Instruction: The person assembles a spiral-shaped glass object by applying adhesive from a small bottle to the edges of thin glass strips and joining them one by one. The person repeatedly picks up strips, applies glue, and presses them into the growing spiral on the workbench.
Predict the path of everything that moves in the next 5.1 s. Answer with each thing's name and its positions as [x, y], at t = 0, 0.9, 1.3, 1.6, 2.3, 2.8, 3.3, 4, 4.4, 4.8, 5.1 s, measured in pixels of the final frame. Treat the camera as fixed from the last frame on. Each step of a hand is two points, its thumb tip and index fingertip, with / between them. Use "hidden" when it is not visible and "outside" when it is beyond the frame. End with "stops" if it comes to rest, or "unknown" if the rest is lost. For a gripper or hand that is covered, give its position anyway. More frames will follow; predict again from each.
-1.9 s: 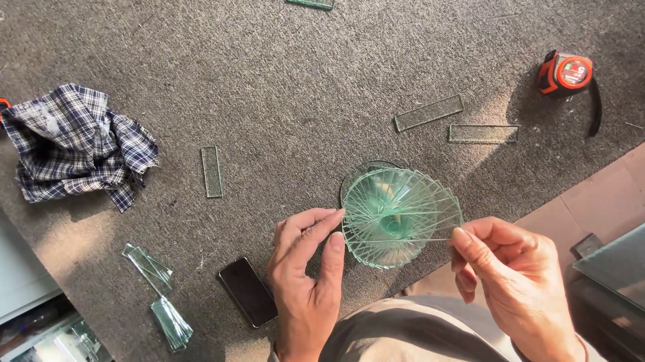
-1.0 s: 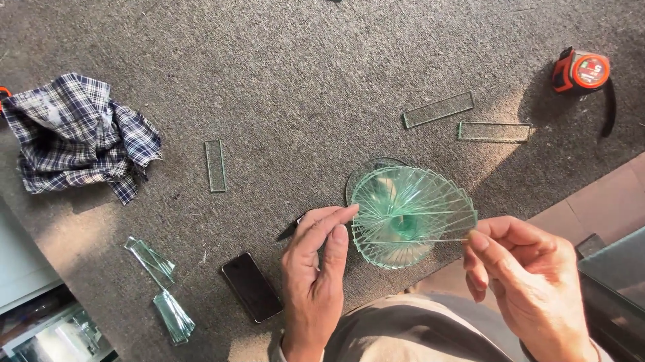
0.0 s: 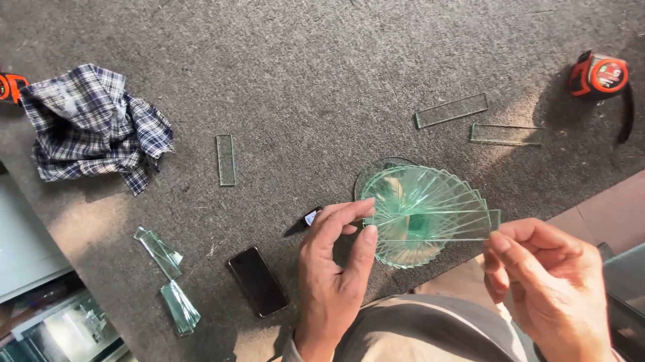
left hand: [370, 229]/[374, 204] [355, 228]/[366, 211] [352, 227]/[370, 215] [359, 232]/[371, 217] [368, 231]/[374, 209] [367, 231]/[375, 214] [366, 230]/[377, 215] [371, 232]/[377, 216] [372, 232]/[376, 222] stops
right hand: [497, 239]/[490, 245] [488, 240]/[483, 254] [496, 238]/[488, 243] [491, 239]/[486, 242] [492, 239]/[488, 230] [478, 240]/[480, 237] [483, 232]/[481, 232] [483, 231]/[480, 234] stops

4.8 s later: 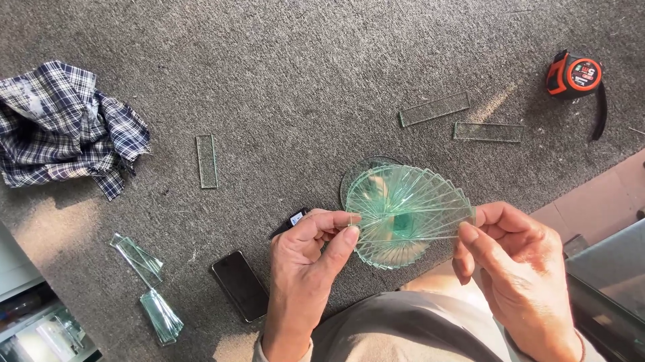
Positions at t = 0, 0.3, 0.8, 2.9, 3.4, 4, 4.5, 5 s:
left hand: [354, 231]/[360, 223] [354, 231]/[359, 222] [354, 231]/[361, 222] [326, 247]/[321, 213] [358, 238]/[361, 212] [363, 237]/[369, 219] [363, 236]/[371, 226] [362, 235]/[371, 229]
right hand: [466, 228]/[464, 231] [465, 227]/[463, 233] [461, 225]/[462, 235] [492, 234]/[473, 227] [472, 235]/[465, 235] [469, 234]/[465, 238] stops

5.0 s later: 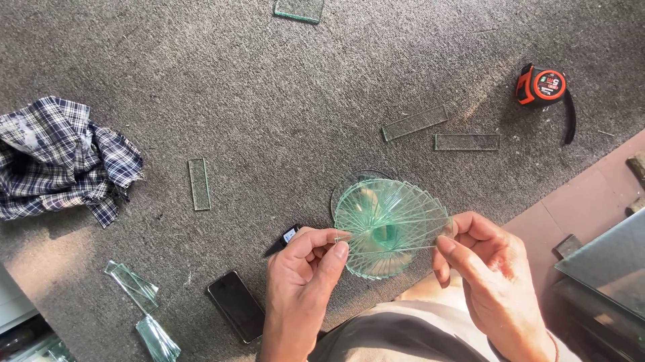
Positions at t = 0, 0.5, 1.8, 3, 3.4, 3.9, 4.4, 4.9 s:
left hand: [343, 246]/[352, 239] [321, 241]/[352, 242] [340, 245]/[351, 241] stops

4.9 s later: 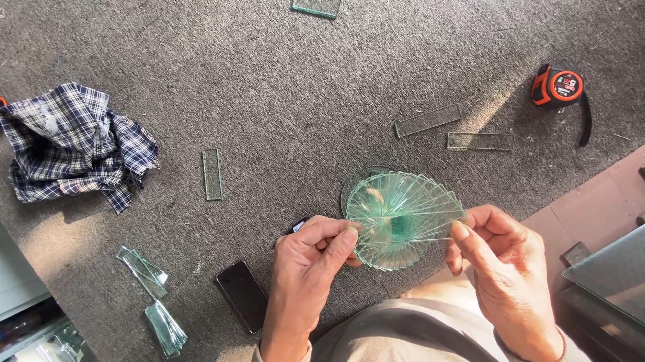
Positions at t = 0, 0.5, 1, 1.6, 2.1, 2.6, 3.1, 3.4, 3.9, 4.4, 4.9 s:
left hand: [353, 234]/[363, 230] [354, 234]/[364, 229] [354, 234]/[364, 229] [353, 234]/[363, 231] [349, 234]/[361, 224] [351, 238]/[360, 225] [344, 234]/[363, 237] [352, 236]/[363, 227] [350, 237]/[363, 227] [334, 228]/[360, 227] [335, 232]/[354, 221]
right hand: [455, 225]/[455, 238] [455, 225]/[456, 237] [455, 225]/[456, 238] [454, 225]/[455, 238] [444, 231]/[446, 240] [447, 226]/[453, 238] [458, 227]/[458, 233] [457, 227]/[457, 235] [458, 226]/[458, 233] [508, 224]/[464, 229] [494, 228]/[470, 233]

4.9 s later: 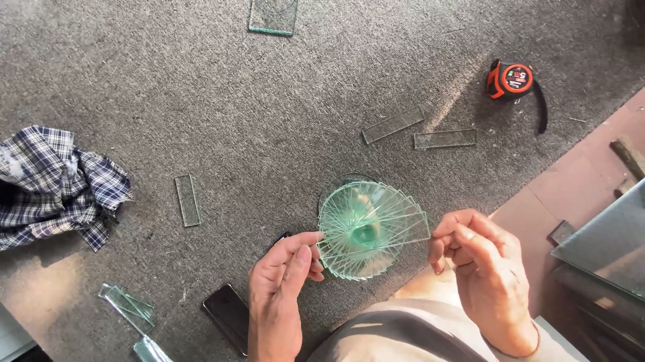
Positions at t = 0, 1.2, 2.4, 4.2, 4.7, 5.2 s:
thin rectangular glass strip: [445, 139] [445, 139] [445, 139] [431, 125] [425, 197] outside
left hand: [304, 251]/[323, 236] [313, 250]/[330, 238] [355, 275]/[326, 242] [403, 332]/[384, 311] [402, 315]/[384, 296] outside
right hand: [456, 227]/[436, 234] [447, 230]/[432, 242] [446, 186]/[451, 185] [448, 145]/[449, 124] unknown

